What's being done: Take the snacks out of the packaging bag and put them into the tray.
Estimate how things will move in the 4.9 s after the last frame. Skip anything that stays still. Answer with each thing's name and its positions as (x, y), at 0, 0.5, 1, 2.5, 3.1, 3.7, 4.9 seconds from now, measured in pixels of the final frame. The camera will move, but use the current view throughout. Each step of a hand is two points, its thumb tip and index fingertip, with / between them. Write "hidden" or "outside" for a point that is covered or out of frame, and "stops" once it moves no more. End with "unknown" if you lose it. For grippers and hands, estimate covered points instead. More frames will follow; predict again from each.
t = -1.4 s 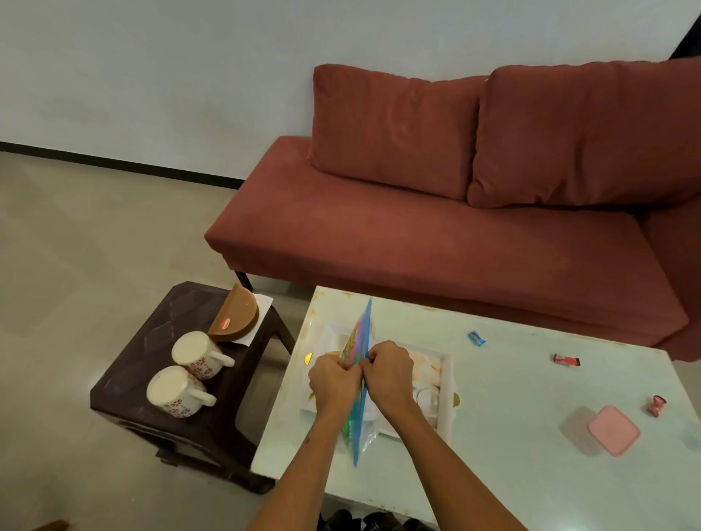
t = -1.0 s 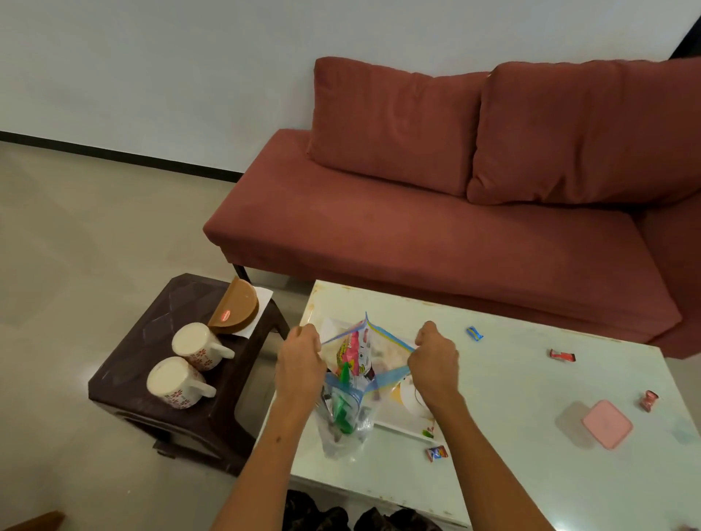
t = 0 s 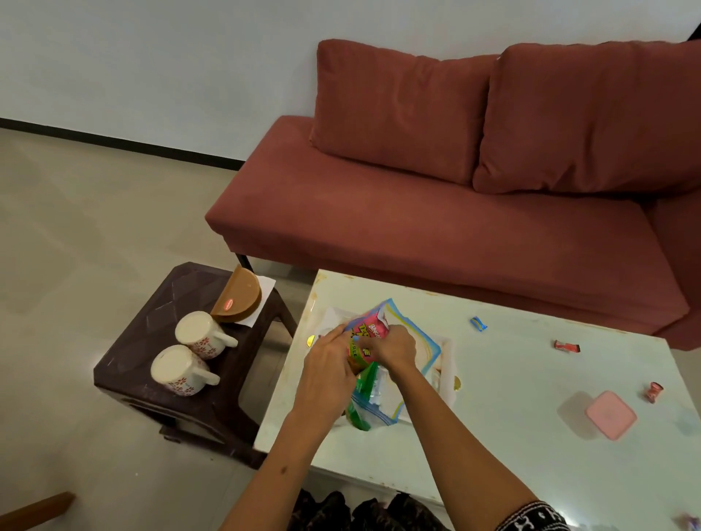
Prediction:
clear zip bag with blue seal: (383, 367) (376, 341) (390, 359) (415, 376) (399, 331) (401, 350) (437, 381)
bright pink snack packet: (367, 337) (480, 277) (445, 388) (453, 396) stops
green snack packet: (364, 394) (364, 361) (376, 377) (402, 371) (511, 294) (453, 351) (453, 353)
pink and purple snack packet: hidden (355, 322) (376, 333) hidden (394, 310) (401, 320) (408, 351)
left hand: (361, 353)/(359, 319) (345, 337)/(337, 307) (345, 352)/(344, 322) (379, 355)/(374, 323) (357, 330)/(352, 304) (356, 344)/(356, 318) (395, 361)/(400, 332)
right hand: (353, 335)/(373, 340) (473, 283)/(482, 286) (443, 396)/(448, 396) (397, 353)/(411, 353) (513, 303)/(515, 299) (464, 352)/(472, 349) (387, 361)/(390, 367)

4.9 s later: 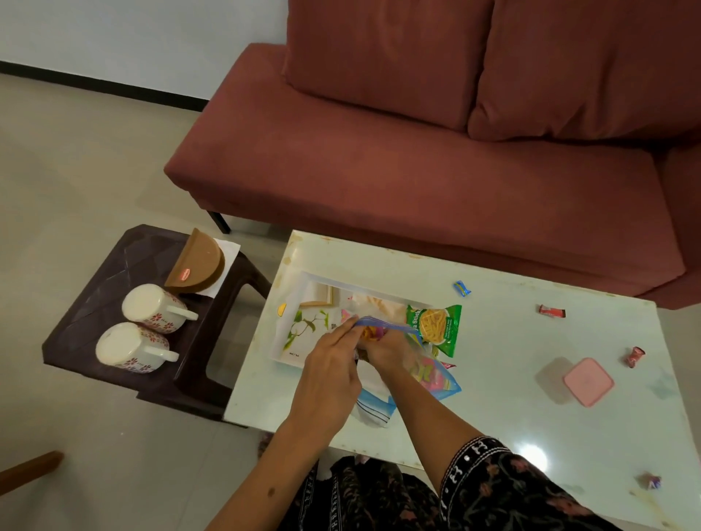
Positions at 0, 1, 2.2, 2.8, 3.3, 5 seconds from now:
clear zip bag with blue seal: (400, 372) (327, 328) (371, 371) (348, 345) (334, 312) (396, 381)
pink and purple snack packet: (372, 334) (407, 344) (403, 362) stops
orange and black snack packet: hidden (307, 332) (358, 355) (350, 329) (440, 269) hidden
left hand: (353, 349)/(361, 315) (281, 313)/(286, 282) (337, 342)/(350, 307) (324, 321)/(328, 288) (290, 303)/(296, 270) (358, 368)/(366, 380)
right hand: (355, 339)/(358, 344) (400, 344)/(416, 346) (341, 350)/(355, 353) (348, 328)/(350, 323) (471, 282)/(466, 278) (397, 366)/(374, 360)

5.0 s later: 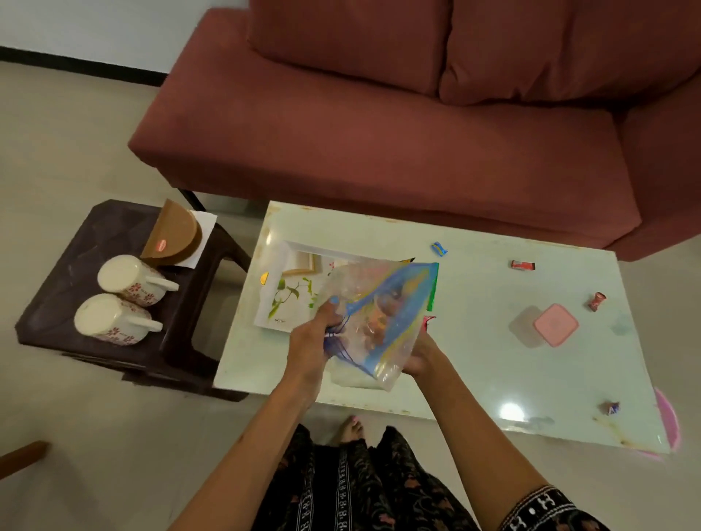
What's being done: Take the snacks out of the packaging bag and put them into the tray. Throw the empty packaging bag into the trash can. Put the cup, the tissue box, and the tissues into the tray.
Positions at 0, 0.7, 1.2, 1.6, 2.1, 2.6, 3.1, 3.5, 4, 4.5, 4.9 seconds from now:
clear zip bag with blue seal: (378, 323) (386, 445) (570, 484) outside outside outside (645, 409) (637, 411) (665, 420) stops
left hand: (341, 308)/(349, 319) (378, 427)/(363, 422) (582, 501)/(560, 464) outside outside outside (681, 399)/(687, 391) (660, 395)/(665, 388) (668, 395)/(659, 386) (658, 394)/(612, 376) (497, 430)/(462, 398)
right hand: (379, 314)/(357, 309) (413, 434)/(410, 413) (612, 452)/(553, 469) outside outside outside (668, 431)/(662, 422) (649, 429)/(646, 407) outside outside/(696, 356) (581, 376)/(559, 355)

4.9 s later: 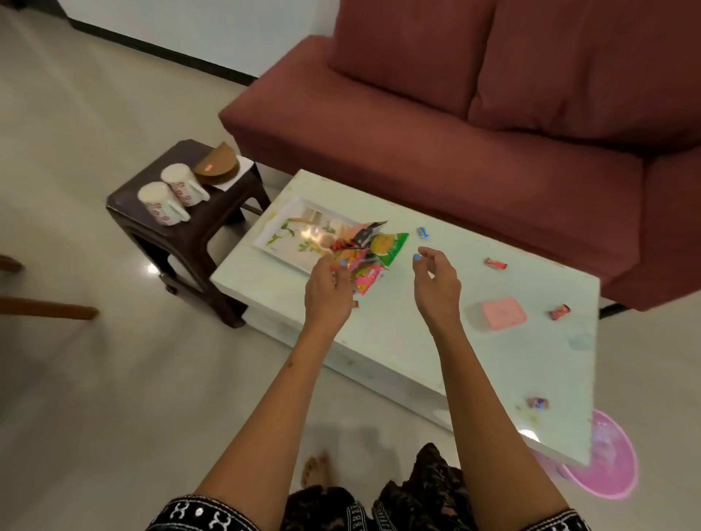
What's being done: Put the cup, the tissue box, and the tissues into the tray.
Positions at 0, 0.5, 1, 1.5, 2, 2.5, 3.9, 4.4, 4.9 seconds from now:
white floral mug: (184, 184) (184, 184) (184, 184) (184, 184) (185, 184) (187, 186) (324, 220) stops
white floral mug: (162, 204) (162, 204) (162, 204) (162, 204) (173, 205) (174, 205) (309, 239) stops
left hand: (341, 260)/(334, 249) (258, 230)/(246, 225) (217, 198)/(198, 192) (161, 184)/(145, 179) (169, 202)/(152, 178) (171, 202)/(159, 182) (312, 244)/(302, 222) (320, 245)/(309, 224) (318, 246)/(304, 221)
right hand: (421, 255)/(419, 248) (313, 210)/(319, 201) (241, 167)/(244, 158) (173, 171)/(180, 155) (180, 189)/(167, 170) (176, 190)/(172, 172) (324, 227)/(317, 207) (322, 232)/(317, 211) (322, 231)/(319, 204)

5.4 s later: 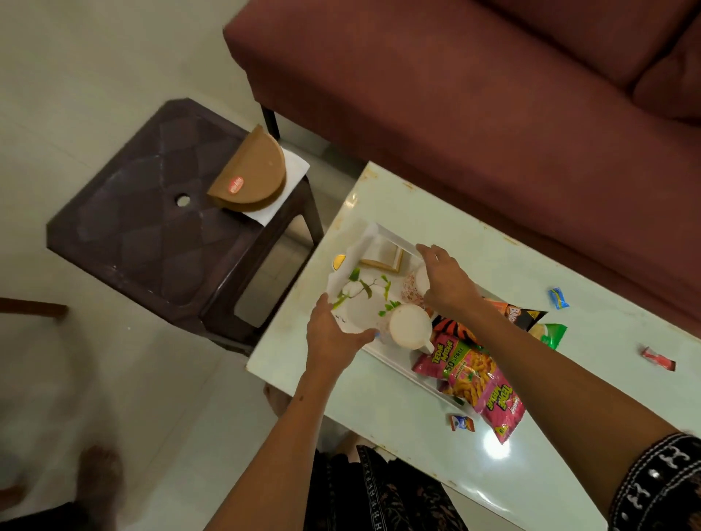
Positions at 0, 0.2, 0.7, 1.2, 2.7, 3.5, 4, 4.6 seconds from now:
brown semicircular tissue holder: (251, 172) (251, 172) (251, 172) (253, 166) (357, 273) stops
white paper tissues: (283, 184) (283, 184) (283, 184) (283, 184) (283, 184) (271, 189) (349, 262) (373, 279)
left hand: (381, 330)/(340, 293) (315, 301)/(278, 278) (227, 222)/(217, 206) (242, 206)/(223, 171) (326, 255)/(324, 247) (260, 213)/(243, 207) (319, 284)/(328, 267) (347, 301)/(350, 296)
right hand: (423, 300)/(420, 245) (389, 266)/(384, 222) (263, 194)/(287, 195) (254, 174)/(261, 177) (359, 281)/(375, 269) (275, 220)/(284, 224) (330, 295)/(327, 305) (355, 314)/(363, 315)

